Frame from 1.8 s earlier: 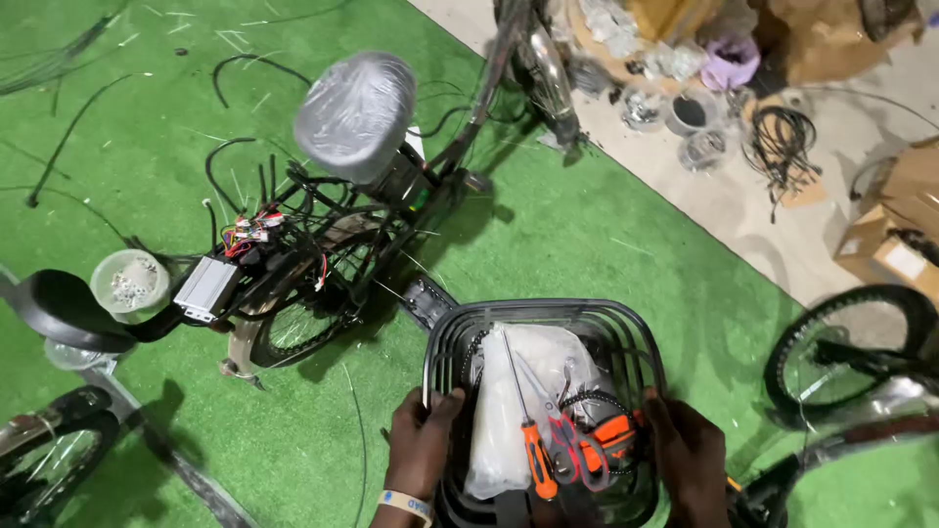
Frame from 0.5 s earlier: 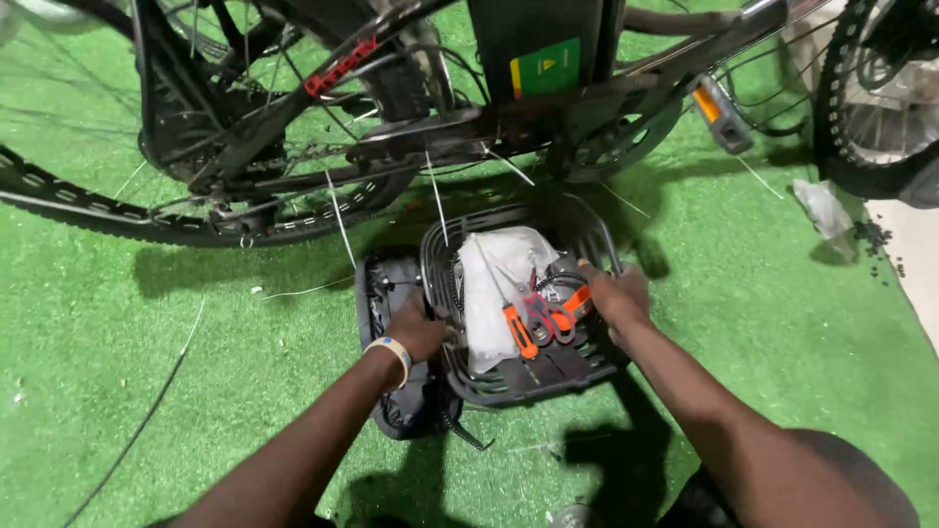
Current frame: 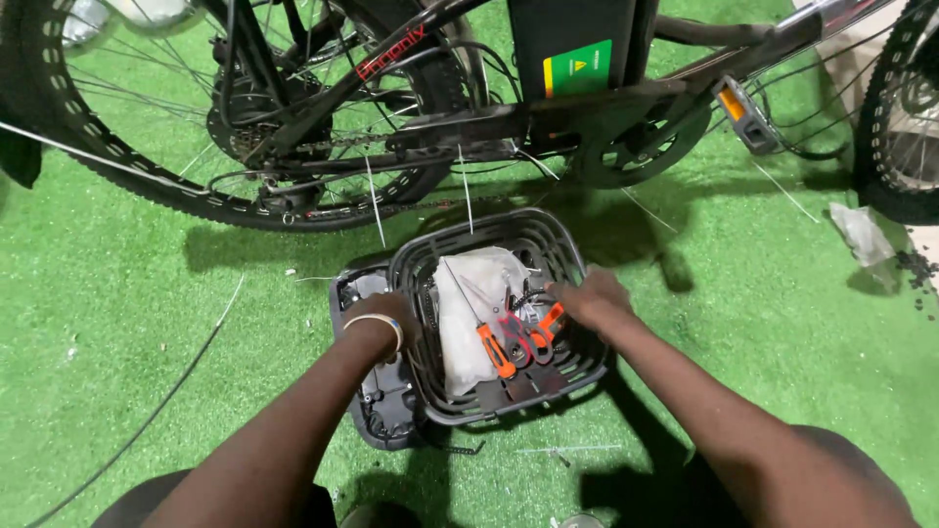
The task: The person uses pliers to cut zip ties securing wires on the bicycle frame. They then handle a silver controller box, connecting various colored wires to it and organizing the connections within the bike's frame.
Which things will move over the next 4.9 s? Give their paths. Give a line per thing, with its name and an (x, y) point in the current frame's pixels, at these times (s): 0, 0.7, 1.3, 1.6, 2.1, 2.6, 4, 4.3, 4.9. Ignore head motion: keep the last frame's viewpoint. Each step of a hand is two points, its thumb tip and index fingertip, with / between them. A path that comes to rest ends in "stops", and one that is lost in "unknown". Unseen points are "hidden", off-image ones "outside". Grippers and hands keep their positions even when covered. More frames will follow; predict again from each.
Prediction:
red and grey scissors: (514, 326) (490, 320) (471, 272) (453, 243) (484, 233) (510, 218) (517, 202) stops
left hand: (413, 345)/(392, 332) (475, 298)/(456, 293) (494, 259)/(494, 269) (488, 229)/(489, 241) (509, 228)/(507, 238) (535, 233)/(541, 213) (531, 241)/(524, 223) (525, 244)/(519, 228) (524, 239)/(519, 230)
right hand: (553, 291)/(583, 283) (516, 335)/(522, 334) (516, 293)/(519, 279) (502, 307)/(514, 289) (515, 288)/(535, 275) (521, 264)/(559, 259) (538, 247)/(558, 242) stops

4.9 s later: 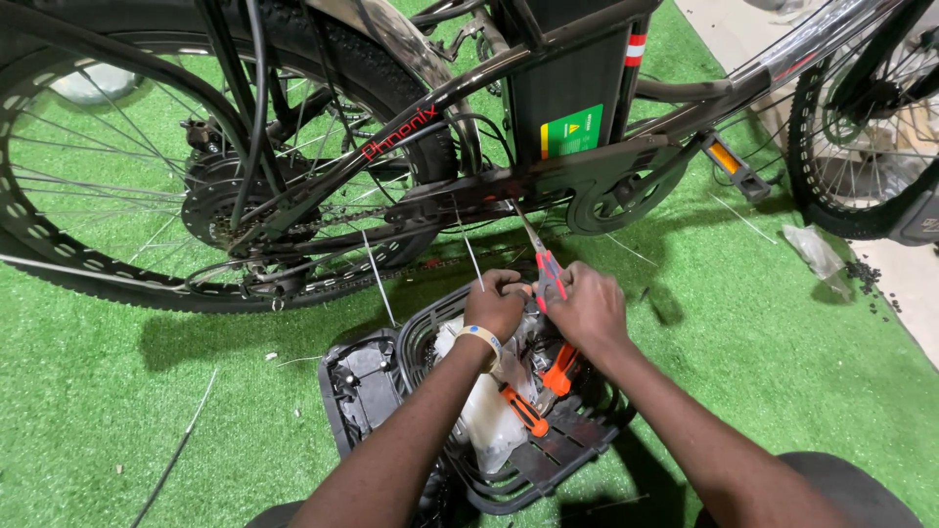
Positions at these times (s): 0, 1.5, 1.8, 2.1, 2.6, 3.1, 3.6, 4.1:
red and grey scissors: (543, 261) (558, 230) (544, 225) (539, 222) (569, 271) (548, 412) (512, 418) (512, 418)
left hand: (530, 291)/(521, 281) (516, 263)/(506, 253) (514, 263)/(505, 253) (515, 266)/(506, 256) (485, 238)/(463, 242) (470, 222)/(457, 226) (451, 232)/(439, 239) (465, 220)/(442, 225)
right hand: (548, 293)/(563, 295) (579, 245)/(605, 229) (549, 223)/(579, 218) (546, 247)/(571, 218) (578, 304)/(606, 311) (575, 411)/(570, 402) (497, 301)/(495, 291) (509, 212)/(509, 214)

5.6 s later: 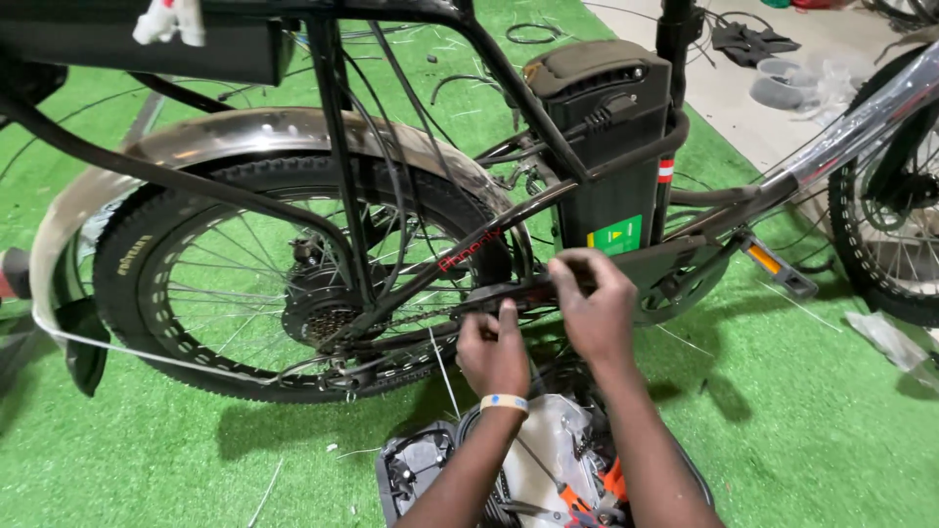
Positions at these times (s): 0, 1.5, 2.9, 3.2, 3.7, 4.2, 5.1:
left hand: (508, 307)/(503, 335) outside outside outside outside outside outside
right hand: (555, 262)/(558, 255) (424, 169)/(448, 164) outside outside outside outside outside

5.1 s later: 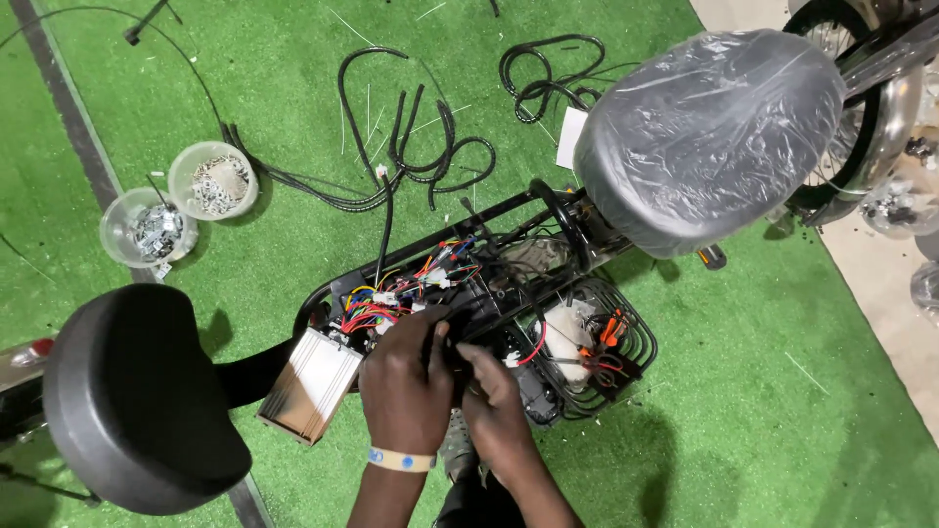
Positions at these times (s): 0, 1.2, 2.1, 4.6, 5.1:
silver controller box with colored wires: (311, 386) (311, 386) (311, 386) (347, 273) (363, 252)
thick black cable: (458, 359) (474, 378) (465, 378) (625, 500) (592, 470)
left hand: (436, 332)/(446, 312) (472, 297)/(465, 275) (424, 361)/(429, 344) (392, 289)/(308, 226) (399, 282)/(323, 217)
right hand: (455, 389)/(450, 347) (518, 347)/(515, 345) (463, 352)/(473, 347) (655, 478)/(662, 487) unknown

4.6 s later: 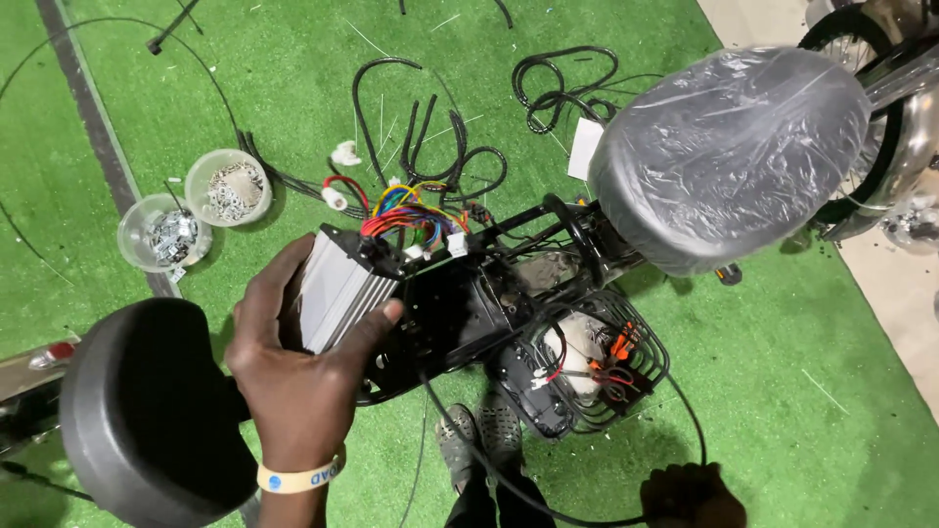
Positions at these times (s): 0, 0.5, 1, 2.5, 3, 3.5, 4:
silver controller box with colored wires: (343, 298) (359, 277) (295, 286) (356, 354) (346, 356) stops
thick black cable: (631, 521) (597, 487) (571, 462) (510, 364) (481, 339) (511, 349) (485, 345)
left hand: (392, 309)/(308, 247) (399, 303)/(323, 237) (346, 288)/(257, 250) (403, 363)/(353, 323) (455, 332)/(461, 328) (407, 325)/(417, 314) (460, 335)/(468, 328)

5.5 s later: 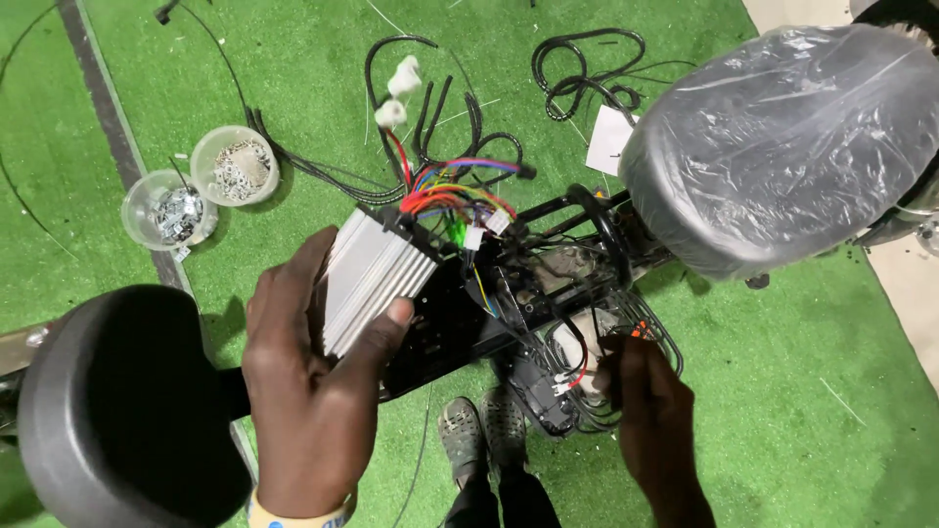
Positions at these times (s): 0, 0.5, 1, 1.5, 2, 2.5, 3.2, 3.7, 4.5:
silver controller box with colored wires: (373, 283) (498, 241) (382, 288) (526, 302) (522, 234) (499, 150) (557, 291) (523, 230) (531, 271)
thick black cable: (590, 381) (534, 324) (594, 330) (539, 293) (525, 206) (551, 202) (760, 244) (776, 279) (580, 384)
left hand: (401, 312)/(341, 237) (490, 254)/(485, 203) (369, 291)/(402, 266) (519, 302)/(545, 293) (463, 220)/(527, 185) (427, 131)/(492, 108) (567, 306)/(566, 267) (502, 229)/(533, 250) (542, 310)/(495, 247)
right hand: (634, 349)/(608, 346) (513, 334)/(522, 317) (594, 350)/(581, 352) (579, 306)/(543, 298) (597, 324)/(578, 311) (589, 335)/(570, 345) (822, 294)/(818, 281) (842, 313)/(809, 287) (585, 314)/(582, 282)

